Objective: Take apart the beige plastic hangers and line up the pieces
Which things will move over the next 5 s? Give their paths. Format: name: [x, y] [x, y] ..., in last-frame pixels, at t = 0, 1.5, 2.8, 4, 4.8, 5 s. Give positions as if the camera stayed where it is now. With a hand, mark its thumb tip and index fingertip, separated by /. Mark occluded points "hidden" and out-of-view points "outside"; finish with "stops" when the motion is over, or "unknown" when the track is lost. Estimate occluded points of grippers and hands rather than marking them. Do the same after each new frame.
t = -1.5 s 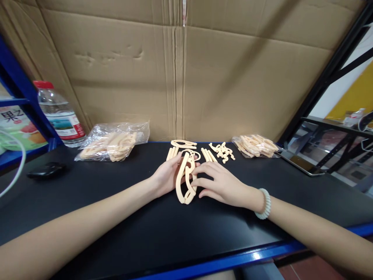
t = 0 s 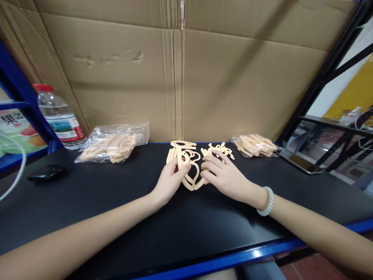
beige folding hanger body: [189, 177] [186, 171] [186, 172] [189, 182] [188, 188] [186, 190]
curved beige hanger arm: [203, 179] [217, 158] [206, 153] [210, 153] stops
thin beige hanger extension: hidden hidden hidden [194, 178] [222, 190] [222, 191]
beige hanger hook: [196, 170] [193, 165] [194, 167] [206, 195] [187, 202] [189, 204]
left hand: [191, 165]/[190, 165] [189, 159]/[188, 164] [191, 160]/[190, 165] [199, 168]/[198, 163] [192, 178]/[195, 182] [189, 180]/[195, 183]
right hand: [206, 174]/[205, 176] [219, 163]/[216, 168] [211, 166]/[202, 162] [207, 176]/[196, 166] [203, 176]/[204, 187] [203, 176]/[207, 188]

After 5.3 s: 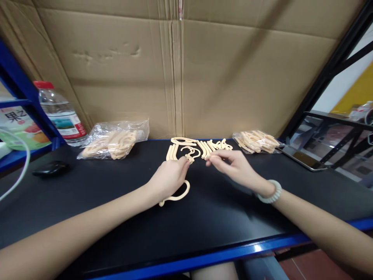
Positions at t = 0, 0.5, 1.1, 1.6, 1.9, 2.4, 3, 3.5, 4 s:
beige folding hanger body: [176, 184] [186, 180] [185, 175] [189, 172] [189, 174] [166, 155] [169, 160] [172, 160] hidden
thin beige hanger extension: [220, 161] [228, 145] hidden hidden hidden hidden hidden hidden hidden
beige hanger hook: [183, 194] [199, 172] [203, 166] [206, 175] [206, 177] [211, 161] [199, 154] [191, 151] [189, 152]
left hand: [188, 164]/[187, 172] [186, 154]/[183, 160] [183, 151]/[181, 154] [201, 178]/[201, 179] [199, 180]/[195, 184] [176, 161]/[178, 162] [174, 163]/[175, 164] [179, 166]/[183, 165] [179, 168]/[186, 165]
right hand: [212, 159]/[209, 167] [231, 148]/[221, 148] [203, 191]/[199, 184] [204, 181]/[206, 181] [202, 185]/[205, 185] [207, 166]/[206, 167] [197, 156]/[194, 156] [194, 155]/[189, 153] [184, 140]/[183, 137]

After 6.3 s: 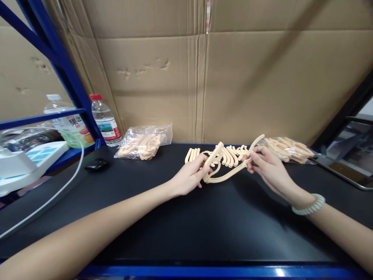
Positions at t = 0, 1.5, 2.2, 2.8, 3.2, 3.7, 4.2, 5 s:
beige folding hanger body: [219, 170] [207, 198] [208, 199] [211, 196] [213, 186] [214, 184] [216, 181] [213, 183]
thin beige hanger extension: [255, 145] [241, 170] [245, 170] [248, 161] [259, 141] [248, 153] [257, 153] [257, 153]
left hand: [213, 166]/[210, 168] [229, 184]/[225, 192] [231, 185]/[225, 198] [233, 179]/[227, 193] [218, 167]/[222, 168] [213, 168]/[220, 162] [225, 174]/[224, 164] [215, 173]/[216, 165]
right hand: [250, 151]/[252, 154] [228, 181]/[227, 180] [231, 180]/[232, 186] [231, 169]/[233, 175] [255, 149]/[256, 148] [243, 155]/[241, 150] [224, 198]/[220, 191] [225, 191]/[224, 186]

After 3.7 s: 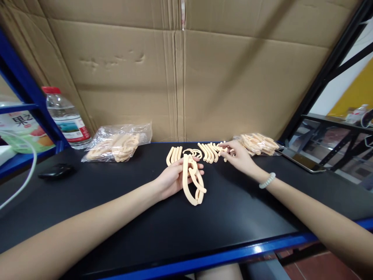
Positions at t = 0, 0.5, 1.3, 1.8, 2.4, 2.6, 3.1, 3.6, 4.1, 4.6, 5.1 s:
beige folding hanger body: [192, 181] [194, 179] [192, 181] [189, 178] [188, 175] [189, 176] [187, 175] [182, 174] stops
curved beige hanger arm: hidden [200, 189] [202, 184] [204, 184] [207, 182] [209, 181] [210, 175] [219, 164] [213, 150] [202, 150] [200, 151]
left hand: [192, 166]/[199, 160] [202, 171]/[202, 162] [193, 171]/[195, 163] [192, 169]/[192, 163] [192, 163]/[191, 162] [194, 164]/[194, 165] [193, 163]/[193, 169] [185, 162]/[186, 165] stops
right hand: [221, 152]/[219, 147] [202, 194]/[199, 187] [204, 188]/[203, 183] [204, 186]/[203, 185] [204, 184]/[207, 186] [206, 183]/[208, 187] [208, 179]/[208, 186] [210, 173]/[212, 180] [215, 150]/[209, 151] [206, 153]/[202, 158] [204, 155]/[202, 159]

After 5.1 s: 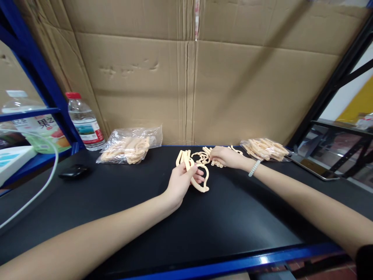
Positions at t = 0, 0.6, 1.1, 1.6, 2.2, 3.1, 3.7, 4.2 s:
beige folding hanger body: [194, 176] [195, 178] [206, 179] [196, 179] [193, 187] [193, 183] [198, 169] [203, 171]
thin beige hanger extension: hidden hidden [207, 178] [224, 175] [224, 188] [240, 149] hidden hidden
beige hanger hook: [206, 172] [208, 184] [223, 191] [207, 209] [193, 215] [215, 209] [222, 165] [221, 171]
left hand: [196, 166]/[198, 167] [203, 168]/[201, 163] [209, 171]/[210, 166] [200, 172]/[203, 162] [196, 178]/[201, 183] [193, 161]/[194, 168] [183, 156]/[183, 160] [202, 178]/[208, 167]
right hand: [213, 159]/[211, 163] [213, 177]/[208, 180] [214, 173]/[208, 169] [214, 168]/[212, 168] [208, 174]/[210, 185] [244, 150]/[235, 150] [218, 175]/[214, 169] [214, 179]/[216, 179]

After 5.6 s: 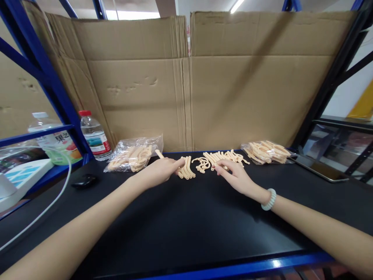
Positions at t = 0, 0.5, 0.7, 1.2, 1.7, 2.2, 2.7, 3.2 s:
beige folding hanger body: [170, 163] [176, 167] [178, 170] [179, 168] [177, 161] stops
beige hanger hook: [220, 166] [222, 168] [220, 167] [203, 159] [202, 163] [202, 163] [202, 163] hidden
left hand: [170, 171]/[179, 173] [172, 176]/[181, 177] [168, 175]/[181, 178] [180, 170]/[186, 170] [198, 184]/[198, 172] [194, 178]/[193, 164] [195, 175]/[193, 161] [195, 175]/[194, 161]
right hand: [216, 166]/[219, 175] [216, 166]/[218, 174] [216, 166]/[216, 172] [202, 162]/[199, 165] [217, 157]/[211, 158] [223, 163]/[218, 158] [211, 168]/[206, 156] [199, 172]/[199, 168]

